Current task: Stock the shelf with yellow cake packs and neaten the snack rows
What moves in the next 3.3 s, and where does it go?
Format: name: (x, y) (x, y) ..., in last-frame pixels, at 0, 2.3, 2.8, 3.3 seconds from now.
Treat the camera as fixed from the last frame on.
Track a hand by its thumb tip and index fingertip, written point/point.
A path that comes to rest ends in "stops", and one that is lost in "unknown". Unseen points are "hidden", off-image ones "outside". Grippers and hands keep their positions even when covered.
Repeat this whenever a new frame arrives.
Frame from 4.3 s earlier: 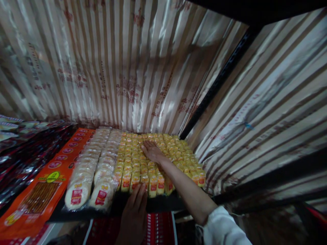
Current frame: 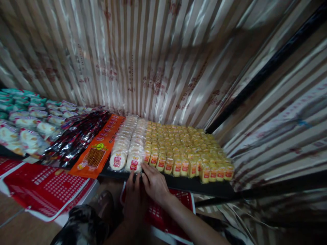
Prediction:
right hand: (145, 175)/(140, 165) outside unknown

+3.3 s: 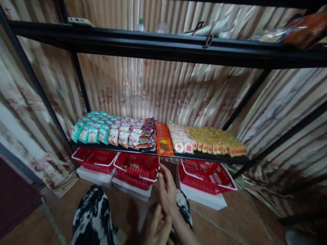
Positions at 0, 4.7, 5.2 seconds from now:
smartphone in white cartoon case: (81, 22) (83, 21) (91, 27)
right hand: (161, 175)/(159, 165) (65, 20)/(82, 22) unknown

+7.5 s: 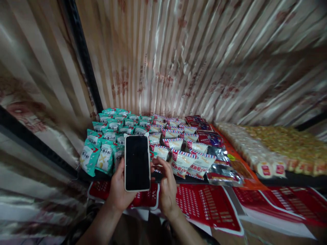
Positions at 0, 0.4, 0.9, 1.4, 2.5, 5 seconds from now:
smartphone in white cartoon case: (137, 163) (141, 163) (141, 160) (144, 161) stops
left hand: (127, 159)/(144, 157) (133, 159)/(148, 158) (131, 157)/(145, 154) (134, 158)/(150, 156) (136, 157)/(149, 155) (133, 157)/(149, 154)
right hand: (164, 178)/(158, 160) (167, 175)/(155, 162) (165, 169)/(154, 159) stops

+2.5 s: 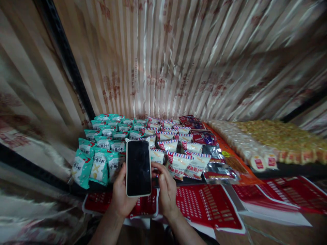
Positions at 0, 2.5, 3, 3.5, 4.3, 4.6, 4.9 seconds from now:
left hand: (129, 165)/(141, 161) (126, 164)/(142, 160) (123, 163)/(140, 161) (124, 163)/(136, 156) (124, 164)/(134, 158) stops

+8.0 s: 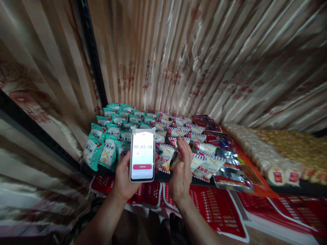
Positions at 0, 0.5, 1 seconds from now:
smartphone in white cartoon case: (143, 156) (142, 157) (133, 177)
left hand: (131, 151)/(145, 146) (131, 152)/(146, 147) (120, 173)/(134, 163)
right hand: (181, 163)/(178, 142) (179, 164)/(174, 143) (174, 186)/(167, 158)

